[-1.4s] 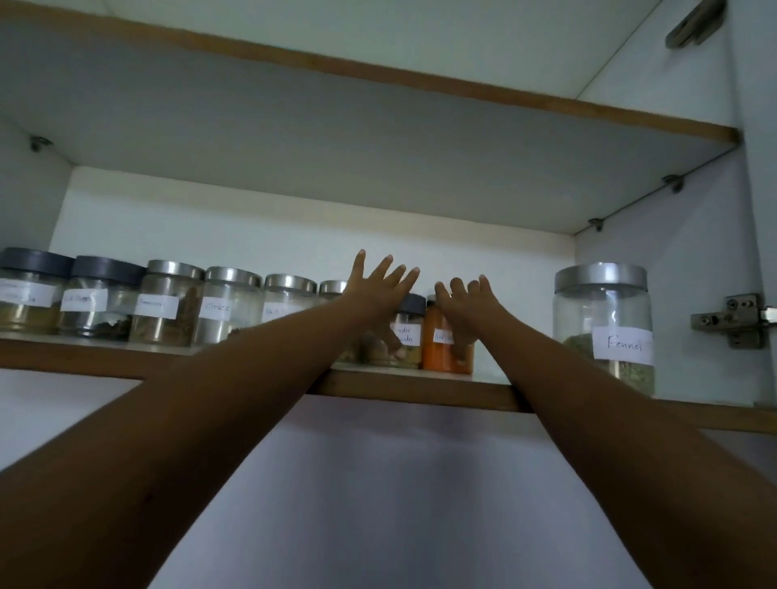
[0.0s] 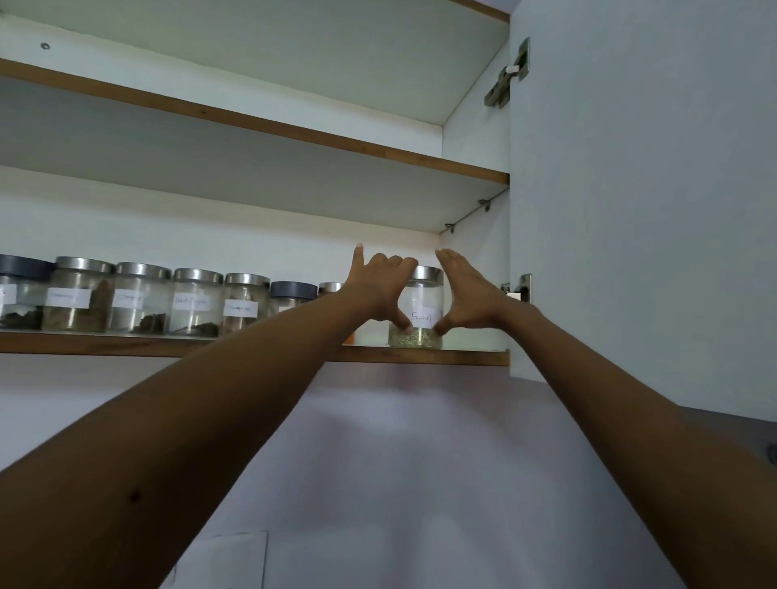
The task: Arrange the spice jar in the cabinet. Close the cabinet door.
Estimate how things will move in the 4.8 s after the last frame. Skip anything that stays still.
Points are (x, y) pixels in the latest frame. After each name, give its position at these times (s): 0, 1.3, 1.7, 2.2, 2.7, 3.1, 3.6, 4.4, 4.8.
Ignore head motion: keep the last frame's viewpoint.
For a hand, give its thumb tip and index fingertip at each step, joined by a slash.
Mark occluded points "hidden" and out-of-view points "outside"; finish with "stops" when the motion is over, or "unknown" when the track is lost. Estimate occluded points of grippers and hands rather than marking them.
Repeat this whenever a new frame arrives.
glass fennel jar with silver lid: (419, 308) (380, 315) stops
wooden cabinet door: (649, 194) (649, 194) (649, 194) (649, 194) (649, 194) (649, 194) (649, 194) outside outside
left hand: (412, 327)/(412, 261) (344, 314)/(342, 280) (339, 317)/(341, 288) (333, 320)/(339, 294) (327, 296)/(331, 294) (355, 363)/(335, 362) (336, 411)/(337, 348) outside unknown
right hand: (430, 332)/(439, 251) (383, 333)/(384, 289) (379, 334)/(379, 291) (380, 333)/(380, 285) (390, 285)/(392, 277) (435, 320)/(429, 322) (638, 363)/(624, 365) outside outside

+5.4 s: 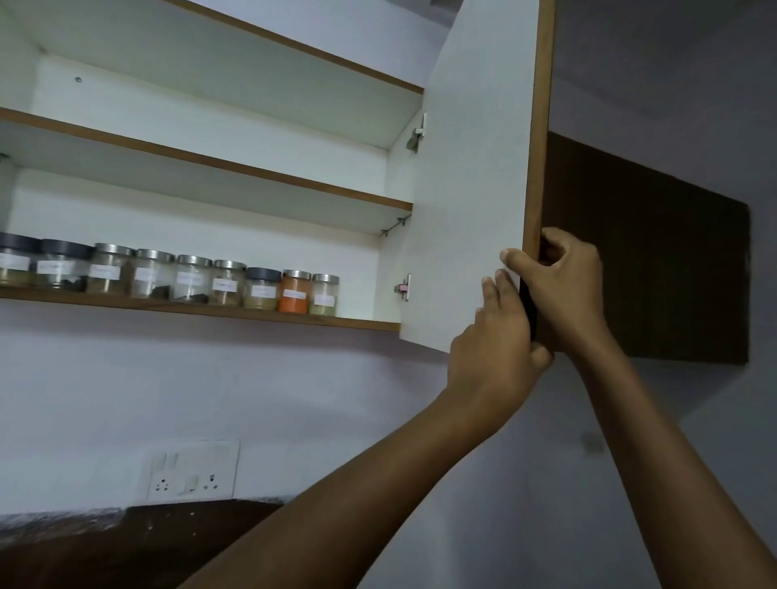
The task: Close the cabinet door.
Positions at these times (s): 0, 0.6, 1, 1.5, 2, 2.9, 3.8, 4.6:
wooden cabinet door: (477, 176) (404, 161) (348, 170) (318, 193) (320, 208) (324, 198) stops
left hand: (541, 338)/(511, 264) (371, 319)/(363, 276) (270, 309)/(273, 281) (199, 299)/(211, 280) (189, 314)/(187, 297) (160, 328)/(168, 294) outside unknown
right hand: (507, 246)/(510, 248) (347, 227)/(359, 235) (256, 233)/(288, 217) (192, 259)/(228, 236) (183, 278)/(207, 243) (173, 277)/(201, 252) outside unknown

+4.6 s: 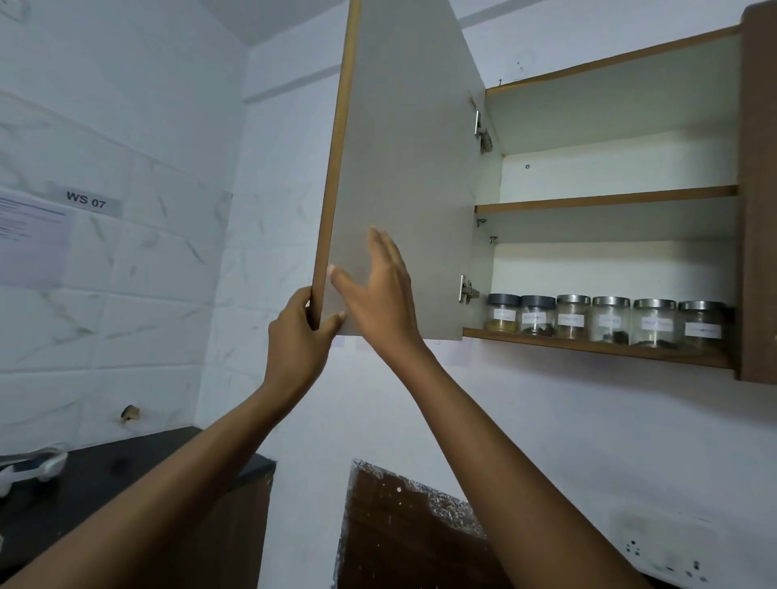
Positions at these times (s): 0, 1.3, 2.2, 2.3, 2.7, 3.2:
wooden cabinet door: (401, 176) (572, 200) (580, 223) (574, 225) (557, 232) (549, 240)
left hand: (342, 309)/(327, 299) (704, 365)/(649, 306) (757, 365)/(695, 318) (746, 368)/(692, 319) (740, 368)/(691, 325) (713, 363)/(685, 329)
right hand: (334, 262)/(372, 222) (644, 278)/(687, 222) (734, 313)/(758, 279) (736, 316)/(758, 281) (728, 323)/(744, 290) (719, 329)/(736, 296)

